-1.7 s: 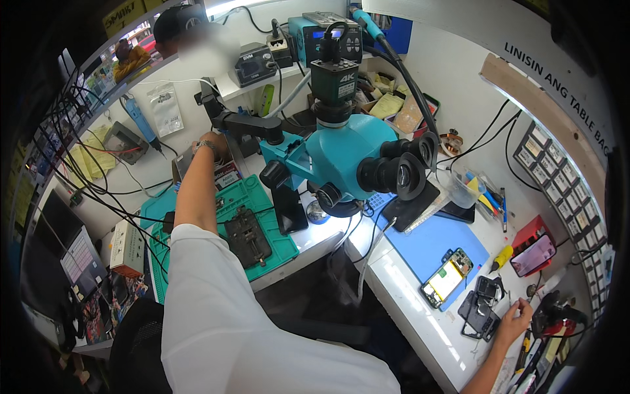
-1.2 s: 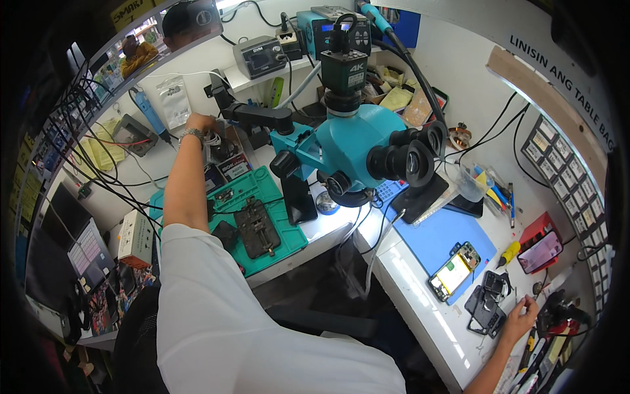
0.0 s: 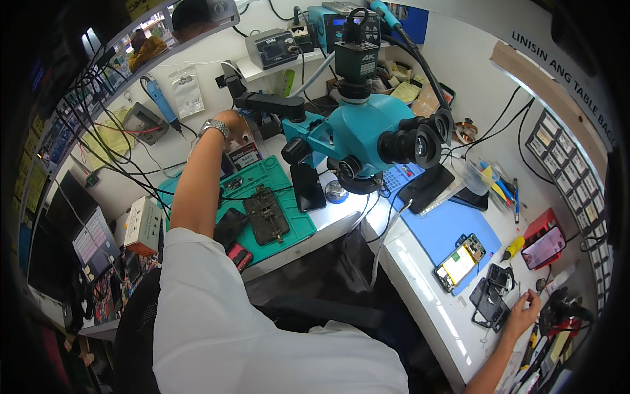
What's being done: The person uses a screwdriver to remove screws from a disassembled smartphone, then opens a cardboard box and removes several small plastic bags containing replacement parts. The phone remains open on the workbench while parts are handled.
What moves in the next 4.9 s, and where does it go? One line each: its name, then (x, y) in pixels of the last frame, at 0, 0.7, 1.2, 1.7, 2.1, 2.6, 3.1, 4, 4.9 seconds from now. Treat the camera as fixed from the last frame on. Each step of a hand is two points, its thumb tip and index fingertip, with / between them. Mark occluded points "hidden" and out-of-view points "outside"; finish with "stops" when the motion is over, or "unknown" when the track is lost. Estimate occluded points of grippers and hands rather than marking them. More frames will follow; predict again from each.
cardboard box with red printed side: (241, 146) (246, 137) (250, 169) (306, 278) (455, 373) (465, 348) (472, 344) (482, 339) (480, 347)
white marker with black cap: hidden hidden hidden hidden (457, 362) (468, 337) (500, 332) (510, 179) hidden
small plastic bag with QR label: hidden hidden hidden hidden (453, 359) (453, 359) (453, 359) (453, 359) (465, 353)
left hand: (242, 146)/(232, 134) (243, 131)/(246, 124) (244, 151)/(245, 138) (215, 307)/(239, 307) (388, 372)/(410, 377) (423, 335)/(440, 345) (436, 325)/(446, 335) (447, 315)/(459, 320) (465, 351)/(471, 351)
right hand: (528, 295)/(531, 292) (527, 292)/(529, 289) (526, 291)/(528, 288) (529, 287)/(532, 284) (555, 297)/(558, 289) (459, 348)/(466, 344) (498, 329)/(502, 319) (503, 189)/(505, 182) (518, 366)/(528, 361)

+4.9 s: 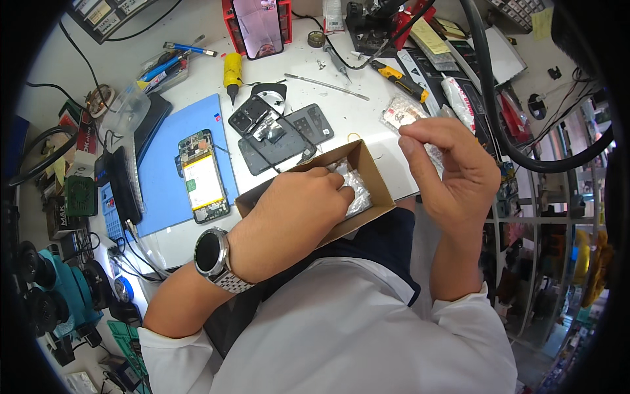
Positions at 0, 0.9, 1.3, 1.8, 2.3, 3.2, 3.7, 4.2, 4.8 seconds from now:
small plastic bag with QR label: (346, 182) (302, 145) (338, 146) (489, 185) hidden hidden hidden hidden hidden
small clear zip bag: hidden hidden hidden hidden hidden hidden hidden (329, 191) (310, 179)
bunch of small plastic parts bags: (356, 195) (356, 195) (356, 195) (356, 195) (356, 195) (330, 196) (356, 191) (349, 194) (349, 194)
left hand: (326, 212)/(333, 201) (295, 156)/(270, 119) (275, 144)/(285, 141) (217, 190)/(219, 174) (296, 223)/(291, 217) (302, 224)/(298, 203) (337, 203)/(342, 191) (314, 199)/(307, 189) (293, 169)/(287, 169)
right hand: (407, 144)/(410, 128) (341, 186)/(336, 162) (381, 135)/(370, 141) (504, 192)/(510, 188) (476, 188)/(478, 188) (439, 166)/(442, 155) (394, 175)/(394, 162) (386, 175)/(392, 156) (338, 171)/(335, 157)

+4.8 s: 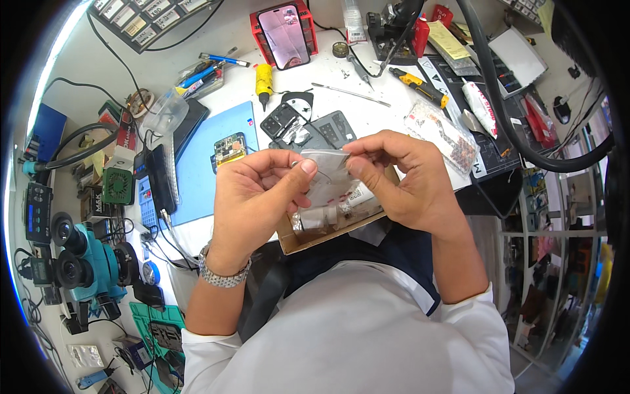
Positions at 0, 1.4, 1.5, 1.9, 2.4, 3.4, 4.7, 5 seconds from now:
cardboard box with red printed side: (330, 215) (330, 215) (330, 215) (355, 174) (347, 171) (347, 180) hidden (351, 183)
small clear zip bag: (327, 175) (442, 138) (445, 138) (412, 160) (398, 149) stops
bunch of small plastic parts bags: (333, 212) (369, 188) (374, 190) (372, 186) (364, 185) (358, 187) (355, 169) (351, 172)
left hand: (311, 165)/(308, 166) (344, 212)/(353, 204) (349, 213)/(354, 206) (345, 206)/(350, 186) (339, 208)/(339, 194) (330, 206)/(345, 194) (342, 199)/(347, 174) (335, 203)/(343, 178)
right hand: (354, 169)/(351, 156) (458, 146)/(459, 143) (464, 146)/(465, 144) (423, 159)/(426, 152) (406, 186)/(401, 177) (401, 194)/(398, 186) unknown

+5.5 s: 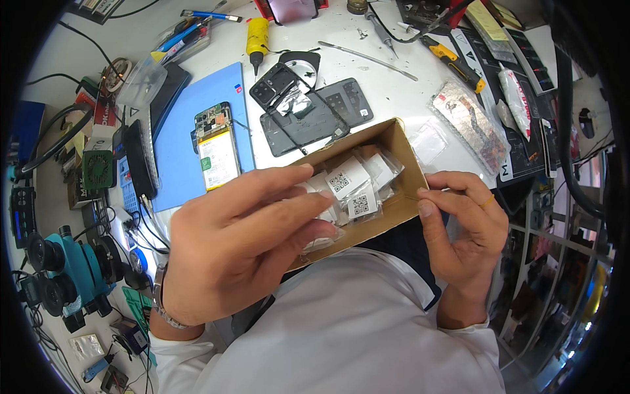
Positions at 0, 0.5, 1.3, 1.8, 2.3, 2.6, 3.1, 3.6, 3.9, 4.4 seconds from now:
cardboard box with red printed side: (349, 194) (322, 202) (303, 222) (319, 223) stops
small plastic bag with black part: hidden hidden (296, 209) (295, 178) (300, 189) (308, 192) (306, 191) (294, 191) (291, 194) (296, 201)
small plastic bag with QR label: hidden hidden hidden hidden (334, 176) (353, 171) (354, 166) (353, 162) (361, 164) (351, 171)
bunch of small plastic parts bags: (352, 189) (303, 212) (317, 221) stops
left hand: (311, 229)/(318, 203) (314, 291)/(270, 208) (311, 262)/(239, 169) (292, 213)/(240, 134) (290, 222)/(252, 133) (290, 225)/(253, 134) (281, 218)/(245, 133) (261, 199)/(219, 134) (258, 195)/(213, 131) (266, 197)/(227, 133)
right hand: (427, 201)/(428, 191) (336, 229)/(311, 230) (312, 182)/(304, 177) (325, 154)/(324, 125) (338, 190)/(329, 164) (350, 172)/(341, 155) (357, 164)/(347, 153) (383, 157)/(361, 141) (391, 163)/(359, 150) (352, 218)/(335, 193)

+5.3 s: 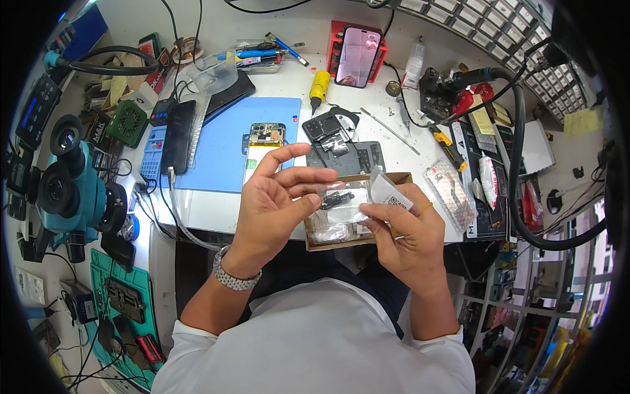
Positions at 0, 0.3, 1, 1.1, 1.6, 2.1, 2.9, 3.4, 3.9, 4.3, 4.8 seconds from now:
small plastic bag with black part: (342, 202) (343, 202) (354, 185) (353, 185) (354, 184) (354, 179) (341, 179) (339, 183) (338, 183) (338, 184) (327, 207)
small plastic bag with QR label: (390, 193) (390, 191) (385, 178) (385, 177) (381, 181) (385, 171) (380, 165) (377, 167) (376, 167) (375, 168) (374, 183)
left hand: (321, 199)/(308, 147) (319, 196)/(308, 147) (330, 184)/(310, 147) (329, 182)/(310, 147) (329, 175)/(310, 141) (332, 178)/(318, 142) (323, 189)/(317, 155) (321, 190)/(315, 158) (321, 191)/(315, 160) (321, 192)/(314, 160) (331, 276)/(304, 169)
right hand: (371, 221)/(366, 208) (371, 219)/(368, 207) (375, 197)/(374, 195) (374, 196)/(373, 195) (370, 200)/(370, 200) (378, 188)/(377, 188) (373, 184)/(370, 181) (371, 185)/(368, 184) (371, 185)/(368, 183) (370, 186)/(367, 184) (387, 209)/(378, 207)

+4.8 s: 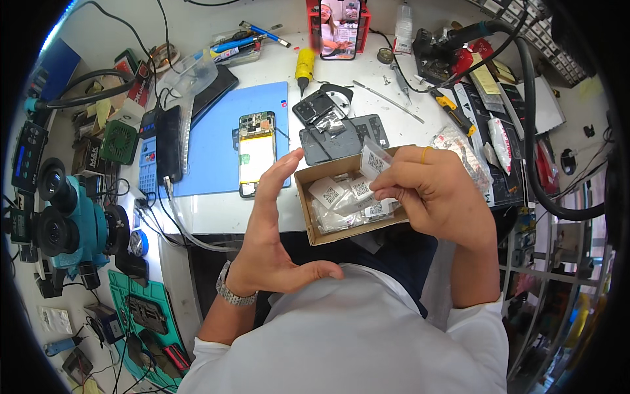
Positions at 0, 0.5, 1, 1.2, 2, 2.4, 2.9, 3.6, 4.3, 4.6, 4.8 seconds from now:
small plastic bag with white label: hidden hidden (327, 194) (326, 194) (345, 156) (344, 174) (365, 173) hidden hidden hidden hidden
bunch of small plastic parts bags: (354, 207) (354, 207) (354, 207) (354, 207) (354, 207) (354, 207) (354, 207) (361, 213) (370, 212) (368, 207) (366, 203)
left hand: (341, 269)/(293, 158) (343, 247)/(285, 151) (344, 240)/(292, 148) (344, 238)/(293, 145) (345, 241)/(297, 148) (327, 184)/(322, 169) (344, 243)/(285, 144) stops
right hand: (393, 189)/(382, 188) (398, 187)/(395, 181) (352, 205)/(336, 190) (351, 206)/(332, 188) (369, 158)/(357, 127) (373, 175)/(362, 148) (385, 184)/(371, 172) (380, 204)/(372, 202) (383, 222)/(382, 214) (369, 214)/(378, 205) (367, 209)/(375, 196)

